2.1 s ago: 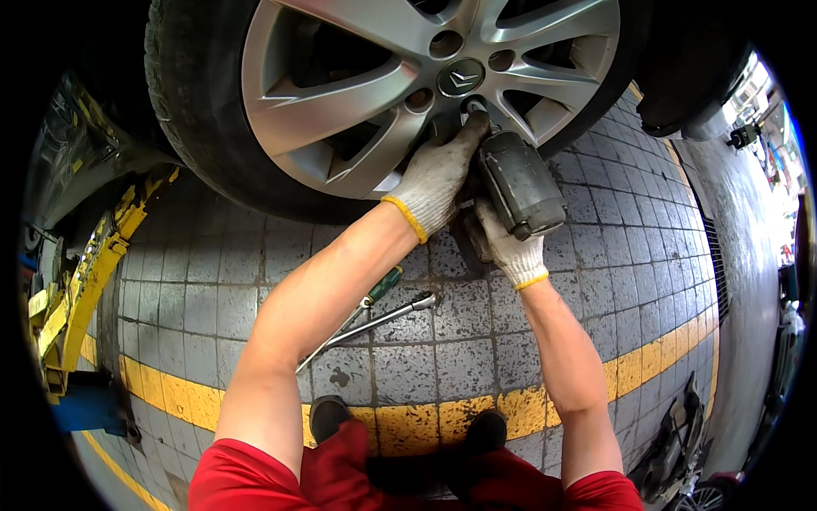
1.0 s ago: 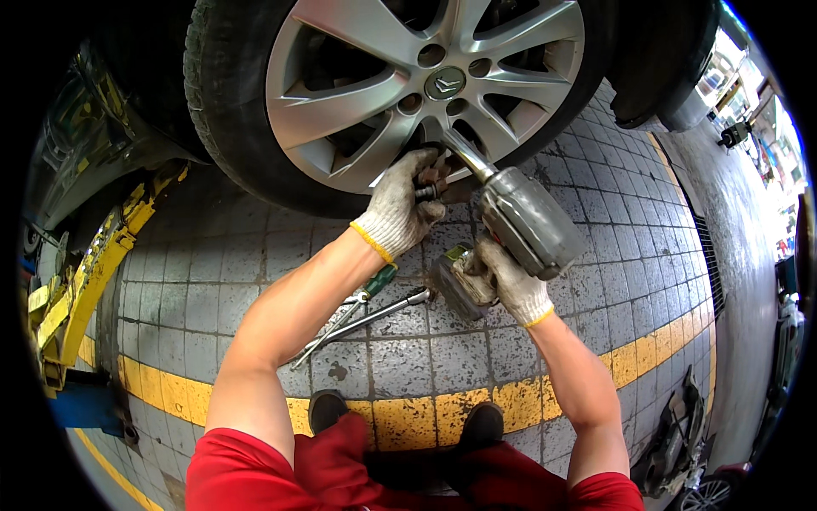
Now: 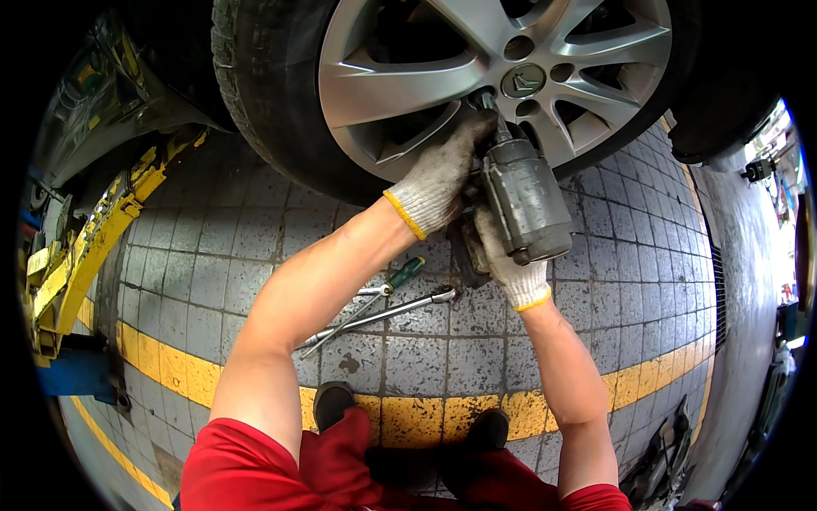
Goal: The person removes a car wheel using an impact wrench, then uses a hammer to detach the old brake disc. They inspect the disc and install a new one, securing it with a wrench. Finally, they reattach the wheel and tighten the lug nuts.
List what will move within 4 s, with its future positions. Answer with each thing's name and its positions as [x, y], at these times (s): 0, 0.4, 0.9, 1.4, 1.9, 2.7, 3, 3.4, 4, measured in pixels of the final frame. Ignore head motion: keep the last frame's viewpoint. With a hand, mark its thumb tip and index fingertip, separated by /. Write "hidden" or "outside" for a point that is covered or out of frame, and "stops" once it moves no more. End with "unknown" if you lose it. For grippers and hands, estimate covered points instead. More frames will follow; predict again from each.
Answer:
grey cordless impact wrench: [523, 202] [530, 194] [521, 205] [539, 238] [389, 295] [277, 223] [259, 222] [247, 228] [247, 228]
bunch of lug bolts: hidden hidden hidden [506, 181] [231, 299] [223, 257] [227, 260] [203, 278] [203, 278]
long chrome ratchet wrench: [380, 316] [380, 316] [380, 316] [380, 316] [380, 316] [380, 316] [380, 316] [361, 325] [335, 310]
silver combination wrench: [368, 291] [368, 291] [368, 291] [368, 291] [368, 291] [368, 291] [368, 291] [368, 291] [324, 288]
left hand: [491, 114]/[505, 136] [499, 110]/[501, 132] [488, 97]/[495, 114] [490, 111]/[493, 127] [256, 234]/[276, 236] [242, 274]/[233, 267] [240, 281]/[224, 268] [355, 329]/[334, 299] [343, 321]/[341, 299]
right hand: [478, 217]/[487, 193] [470, 210]/[486, 187] [478, 224]/[488, 201] [490, 266]/[499, 242] [372, 298]/[352, 280] [278, 223]/[267, 223] [279, 256]/[290, 223] [433, 279]/[450, 250] [416, 278]/[429, 254]

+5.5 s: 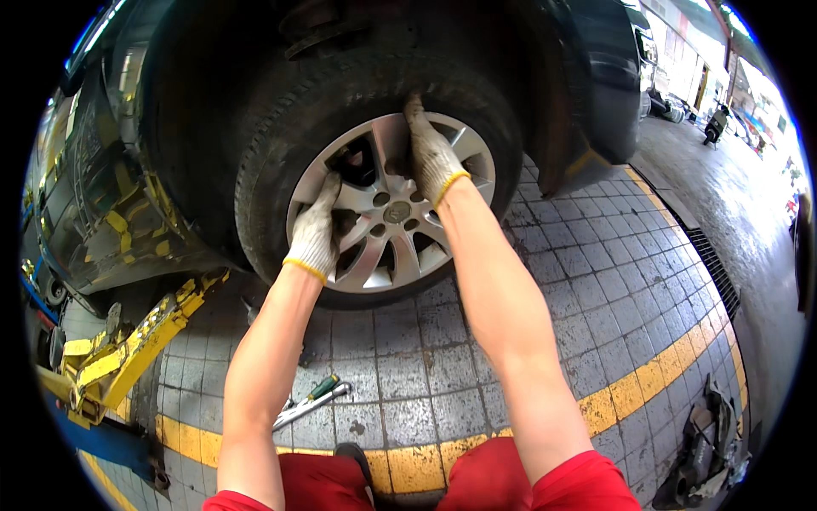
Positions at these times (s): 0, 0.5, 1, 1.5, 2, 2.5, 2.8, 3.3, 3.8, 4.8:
silver alloy wheel with tire: [393, 210] [442, 294] [559, 357] [629, 370] [643, 365] [639, 335] [630, 341] [643, 343] [665, 349] [602, 248]
brake disc and caliper assembly: hidden hidden hidden hidden hidden [400, 217] hidden hidden hidden [392, 167]
left hand: [334, 180]/[343, 191] [428, 388]/[419, 371] [550, 412]/[525, 408] [668, 399]/[667, 386] [674, 386]/[674, 358] [551, 361]/[549, 343] [552, 358]/[555, 340] [592, 362]/[599, 346] [589, 366]/[591, 351] [416, 182]/[389, 158]
right hand: [409, 110]/[398, 137] [571, 320]/[520, 300] [603, 396]/[614, 380] [640, 430]/[627, 443] [654, 405]/[645, 419] [644, 367]/[662, 361] [645, 378]/[654, 371] [628, 400]/[642, 390] [631, 397]/[634, 395] [594, 309]/[603, 298]

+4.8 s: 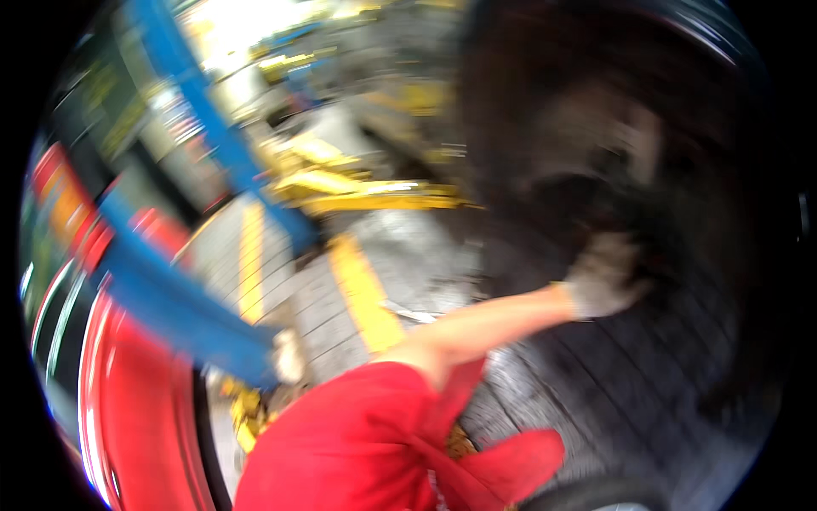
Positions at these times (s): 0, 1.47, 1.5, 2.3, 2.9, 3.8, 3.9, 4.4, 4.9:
brake disc and caliper assembly: [632, 262] [621, 271] [625, 274] [630, 273] [627, 273] [628, 275] [628, 274] [626, 270] [625, 278]
left hand: [639, 290]/[636, 252] [617, 225]/[630, 210] [619, 226]/[632, 211] [628, 226]/[631, 205] [625, 207]/[625, 192] [622, 210]/[621, 184] [623, 210]/[623, 185] [623, 208]/[623, 186] [630, 205]/[627, 185]
right hand: [624, 503]/[638, 505] [701, 264]/[714, 243] [703, 260]/[716, 239] [688, 243]/[691, 244] [681, 265]/[685, 244] [692, 240]/[683, 241] [693, 240]/[683, 241] [683, 239]/[669, 238] [674, 257]/[681, 239]

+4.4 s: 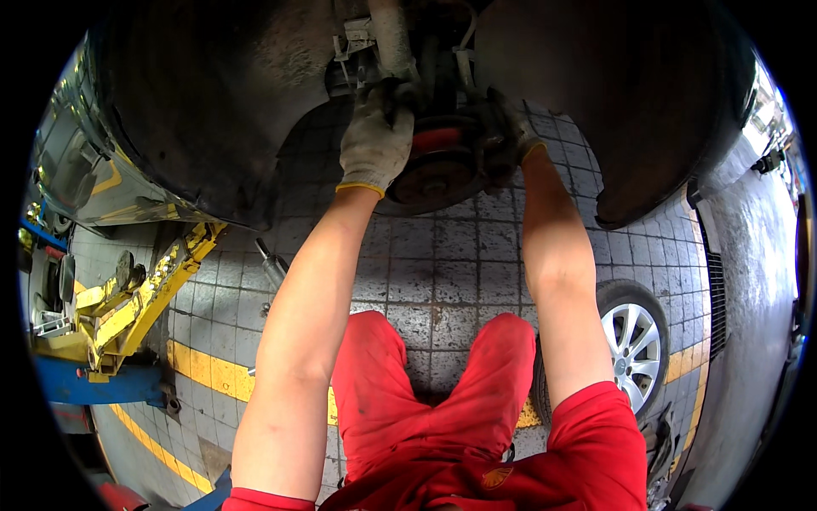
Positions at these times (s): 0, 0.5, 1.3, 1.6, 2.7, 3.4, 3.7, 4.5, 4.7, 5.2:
silver combination wrench: hidden hidden hidden hidden hidden [313, 340] [302, 343] [299, 344] [318, 353] [384, 322]
brake disc and caliper assembly: [444, 161] [448, 169] [435, 167] [424, 171] [433, 161] [462, 168] [460, 169] [461, 171] [456, 171] [435, 151]
left hand: [408, 103]/[393, 80] [415, 95]/[397, 77] [407, 91]/[401, 76] [408, 92]/[409, 74] [378, 86]/[384, 74] [345, 302]/[343, 293] [302, 346]/[299, 338] [300, 355]/[298, 347] [314, 360]/[311, 351] [374, 329]/[372, 322]
right hand: [485, 95]/[465, 102] [482, 116]/[480, 96] [483, 154]/[496, 102] [484, 164]/[506, 112] [529, 136]/[517, 127] [529, 137]/[529, 127] [528, 141]/[529, 130] [529, 153]/[527, 145] [525, 155]/[522, 149] [467, 210]/[468, 205]

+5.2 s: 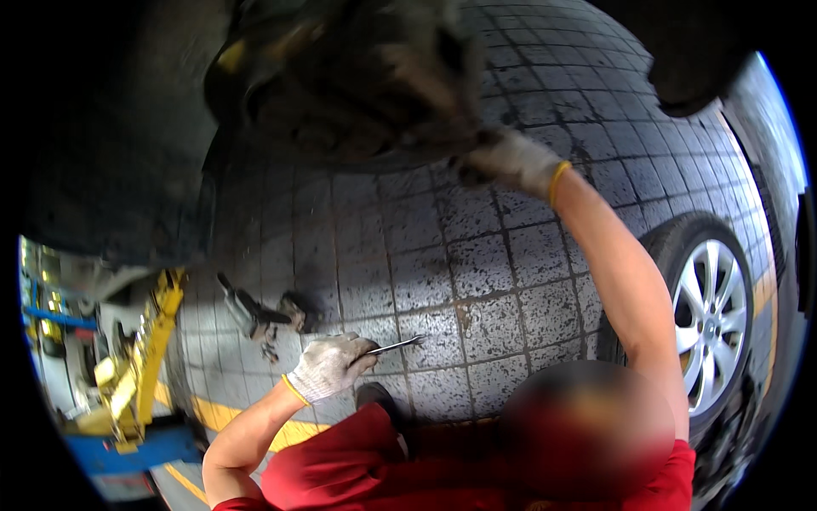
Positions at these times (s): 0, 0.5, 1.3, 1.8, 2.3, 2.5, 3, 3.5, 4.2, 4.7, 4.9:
silver combination wrench: [386, 347] [578, 154] hidden hidden [580, 96] [569, 92] [553, 121] [440, 111] [431, 158] [391, 319] [379, 276]
left hand: [374, 359]/[371, 349] [477, 187]/[468, 170] [462, 70]/[486, 66] [439, 84]/[462, 69] [451, 76]/[468, 65] [471, 76]/[490, 71] [470, 77]/[481, 72] [452, 116]/[433, 114] [409, 186]/[402, 196] [382, 358]/[379, 358] [369, 331]/[365, 324]
right hand: [462, 156]/[466, 152] [551, 167]/[535, 144] [551, 95]/[544, 87] outside outside/[551, 10] [572, 61]/[575, 67] [535, 139]/[533, 137] [480, 53]/[466, 50] [411, 63]/[398, 59] [422, 62]/[412, 57] [474, 57]/[446, 55]

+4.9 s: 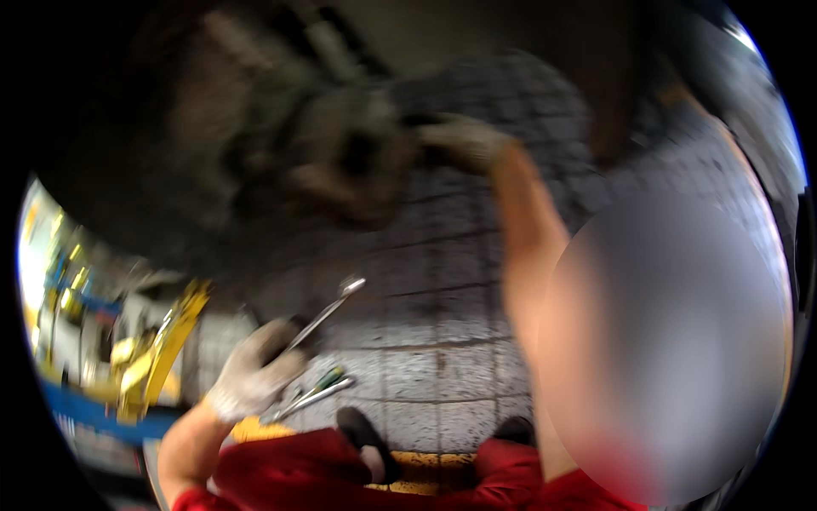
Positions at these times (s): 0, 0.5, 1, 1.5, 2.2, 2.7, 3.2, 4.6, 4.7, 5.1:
silver combination wrench: [319, 318] [411, 412] [405, 460] [380, 363] [306, 203] [350, 70] [372, 62] [395, 86] [404, 86] [389, 96]
left hand: [306, 355]/[310, 352] [384, 436]/[379, 422] [380, 469]/[366, 457] [349, 404]/[367, 415] [297, 167]/[328, 170] [308, 53]/[303, 67] [309, 82]/[329, 59] [313, 82]/[325, 68] [320, 78]/[332, 63] [309, 78]/[317, 65]
right hand: [417, 135]/[403, 130] [428, 123]/[417, 134] [433, 113]/[417, 120] [425, 132]/[409, 130] [357, 232]/[307, 173] [398, 56]/[393, 57] [378, 23]/[413, 21] outside outside [369, 25]/[409, 33]

